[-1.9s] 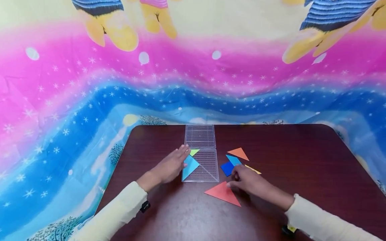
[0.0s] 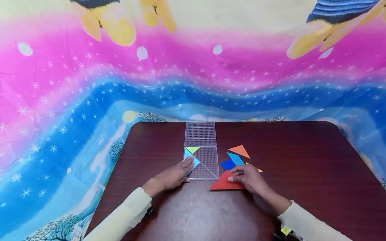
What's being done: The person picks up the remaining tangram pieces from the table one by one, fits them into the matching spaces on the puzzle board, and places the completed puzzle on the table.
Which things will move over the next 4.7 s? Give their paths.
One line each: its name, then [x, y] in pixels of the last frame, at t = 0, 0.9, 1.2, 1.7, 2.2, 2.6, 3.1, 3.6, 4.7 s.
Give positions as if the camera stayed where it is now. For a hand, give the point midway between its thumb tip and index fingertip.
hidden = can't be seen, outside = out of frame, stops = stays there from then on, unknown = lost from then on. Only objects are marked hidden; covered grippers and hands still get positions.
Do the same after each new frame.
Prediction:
large red triangle: [226, 183] [218, 165] [216, 165] [206, 169] [202, 171] [201, 172] stops
right hand: [230, 178] [223, 160] [220, 159] [210, 162] [205, 164] [204, 166] stops

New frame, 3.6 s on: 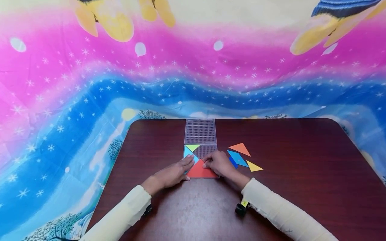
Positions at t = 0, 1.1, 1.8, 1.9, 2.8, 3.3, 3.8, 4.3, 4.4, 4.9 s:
right hand: [204, 164] [203, 165] [204, 166] [204, 166] [205, 168] [217, 160] [246, 157] [234, 157] stops

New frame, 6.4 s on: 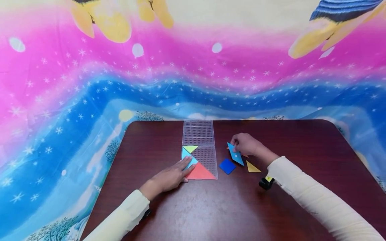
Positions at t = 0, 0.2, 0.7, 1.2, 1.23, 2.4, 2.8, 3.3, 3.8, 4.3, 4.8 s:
teal parallelogram: [235, 155] [232, 153] [223, 150] [219, 151] [218, 151] [210, 158] [210, 160] [210, 162] stops
right hand: [235, 148] [232, 146] [225, 145] [221, 142] [221, 142] [210, 149] [209, 151] [209, 153] stops

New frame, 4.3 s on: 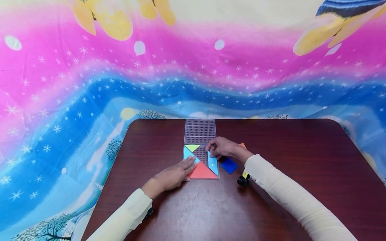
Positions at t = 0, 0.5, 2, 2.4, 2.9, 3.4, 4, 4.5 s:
dark blue square: [230, 166] [230, 166] [230, 166] [230, 166] [230, 166] [227, 163] [229, 161] [225, 147]
right hand: [211, 154] [212, 154] [211, 154] [220, 149] [234, 161] [230, 164] [232, 157] [229, 142]

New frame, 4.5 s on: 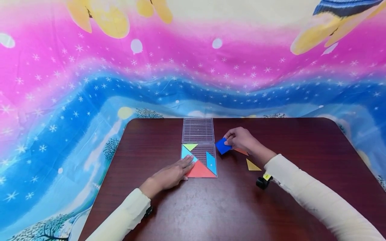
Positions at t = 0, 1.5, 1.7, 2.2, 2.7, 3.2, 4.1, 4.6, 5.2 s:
dark blue square: [223, 146] [201, 147] [199, 150] stops
right hand: [227, 141] [203, 142] [200, 144] [200, 146] [200, 147] [201, 148] [202, 147] [219, 142] [248, 163]

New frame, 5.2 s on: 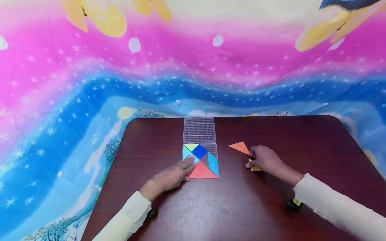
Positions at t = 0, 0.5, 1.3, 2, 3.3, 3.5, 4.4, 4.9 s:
small yellow triangle: [254, 167] [253, 164] [256, 168] [241, 157] [220, 149] [217, 150] [208, 149] [205, 154]
right hand: [251, 163] [255, 166] [257, 167] [243, 155] [224, 147] [220, 148] [211, 147] [208, 151]

